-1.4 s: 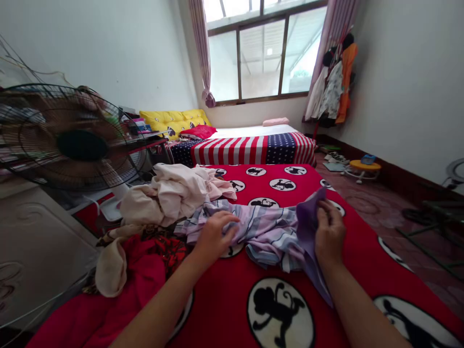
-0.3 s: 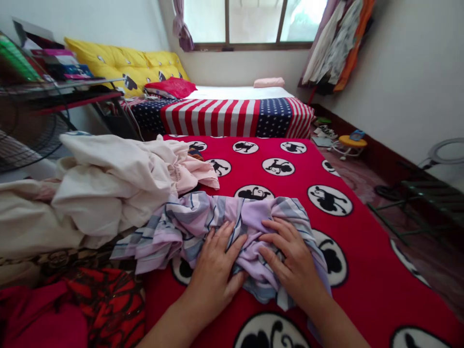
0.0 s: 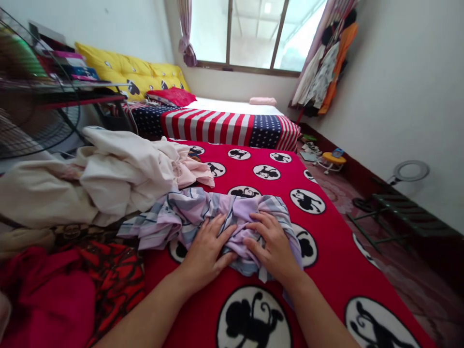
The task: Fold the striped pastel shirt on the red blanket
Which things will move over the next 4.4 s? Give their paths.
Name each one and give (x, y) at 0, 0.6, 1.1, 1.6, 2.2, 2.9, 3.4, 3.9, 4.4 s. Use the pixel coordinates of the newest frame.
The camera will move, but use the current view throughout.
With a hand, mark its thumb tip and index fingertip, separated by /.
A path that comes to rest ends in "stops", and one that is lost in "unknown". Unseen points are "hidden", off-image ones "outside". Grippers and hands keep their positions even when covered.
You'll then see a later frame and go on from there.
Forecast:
striped pastel shirt: (221, 227) (253, 216) (244, 222) (246, 249) (238, 252) (222, 250) (213, 236) (237, 226) (246, 238)
left hand: (230, 252)/(237, 228) (215, 225)/(211, 210) (199, 222)/(203, 204) (215, 231)/(222, 220) (183, 220)/(190, 214) (240, 273)/(243, 261) (158, 200)/(168, 202) unknown
right hand: (243, 241)/(245, 229) (326, 212)/(321, 207) (240, 244)/(235, 218) (223, 300)/(215, 304) (312, 210)/(323, 205) (271, 237)/(271, 236) (252, 227)/(262, 211) (312, 212)/(308, 212) (306, 206)/(301, 204)

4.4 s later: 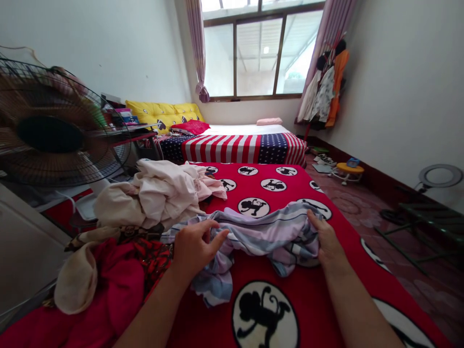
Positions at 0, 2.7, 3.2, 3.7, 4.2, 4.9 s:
striped pastel shirt: (254, 237) (273, 225) (275, 226) (277, 227) (249, 212) (251, 216)
left hand: (225, 230)/(218, 226) (150, 155)/(153, 154) unknown
right hand: (305, 210)/(302, 210) (452, 166)/(439, 168) unknown

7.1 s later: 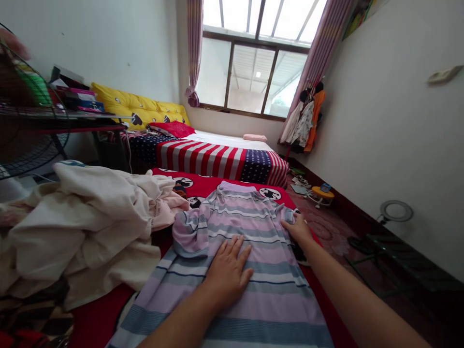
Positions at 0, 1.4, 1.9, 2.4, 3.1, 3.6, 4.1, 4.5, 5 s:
striped pastel shirt: (236, 249) (239, 257) (240, 241) (239, 242) (235, 245) (232, 241) (235, 240) (234, 243) (234, 250)
left hand: (253, 269)/(253, 247) (197, 235)/(193, 227) (173, 175)/(167, 172) (219, 200)/(215, 196) (218, 206)/(216, 198) (217, 207)/(214, 198) (220, 207)/(216, 197) (220, 206)/(215, 197) (217, 201)/(213, 193)
right hand: (281, 220)/(288, 215) (246, 234)/(242, 234) (245, 235)/(241, 235) (245, 236)/(240, 235) (246, 237)/(241, 236) (268, 224)/(267, 222) (260, 209)/(260, 202) (261, 205)/(264, 198) (285, 246)/(282, 229)

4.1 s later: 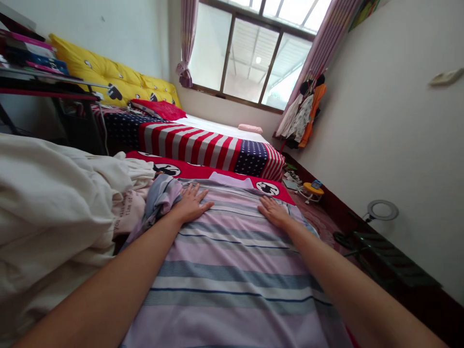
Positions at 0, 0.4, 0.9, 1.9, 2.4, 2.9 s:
striped pastel shirt: (228, 242) (228, 245) (228, 256) outside outside outside
left hand: (213, 202)/(208, 191) (212, 202)/(207, 191) (209, 196)/(205, 185) outside outside unknown
right hand: (259, 207)/(259, 199) (261, 202)/(263, 194) (291, 254)/(286, 232) unknown

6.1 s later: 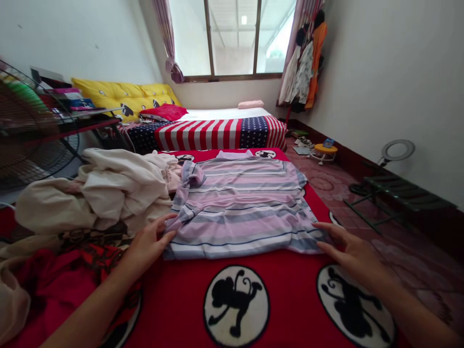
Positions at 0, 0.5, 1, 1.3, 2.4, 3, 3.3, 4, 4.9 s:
striped pastel shirt: (243, 205) (244, 204) (242, 206) (246, 211) (246, 216) (250, 229) (250, 230) (249, 234) (243, 226)
left hand: (180, 230)/(176, 217) (168, 246)/(162, 250) (137, 247)/(141, 242) (164, 257)/(159, 249) (157, 258)/(163, 248) (168, 285)/(168, 258) (167, 260)/(171, 255) (151, 237)/(156, 225) (210, 289)/(222, 263)
right hand: (316, 242)/(313, 226) (316, 244)/(315, 238) (340, 240)/(338, 239) (334, 252)/(331, 238) (344, 252)/(339, 246) (355, 268)/(351, 253) (323, 251)/(329, 248) (262, 255)/(260, 255) (251, 295)/(244, 294)

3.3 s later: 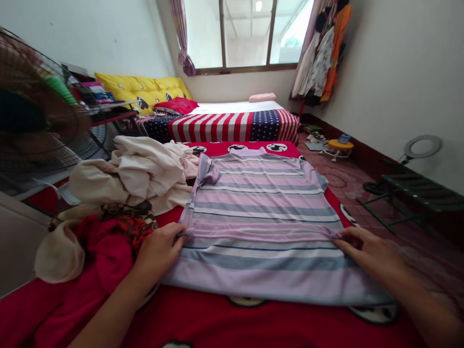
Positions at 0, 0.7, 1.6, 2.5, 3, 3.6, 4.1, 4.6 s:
striped pastel shirt: (261, 215) (260, 217) (255, 210) (249, 211) (253, 212) (263, 214) (259, 214) (258, 212)
left hand: (187, 234)/(189, 232) (173, 214)/(176, 205) (224, 261)/(234, 241) (227, 264)/(238, 245) (229, 260)/(239, 240) (186, 220)/(189, 207) (188, 218)/(187, 217) (190, 220)/(183, 207)
right hand: (331, 237)/(337, 236) (272, 236)/(269, 236) (261, 267)/(255, 266) (372, 266)/(378, 274) (349, 238)/(354, 246) (338, 236)/(346, 232) (342, 235)/(349, 237) (350, 236)/(357, 228)

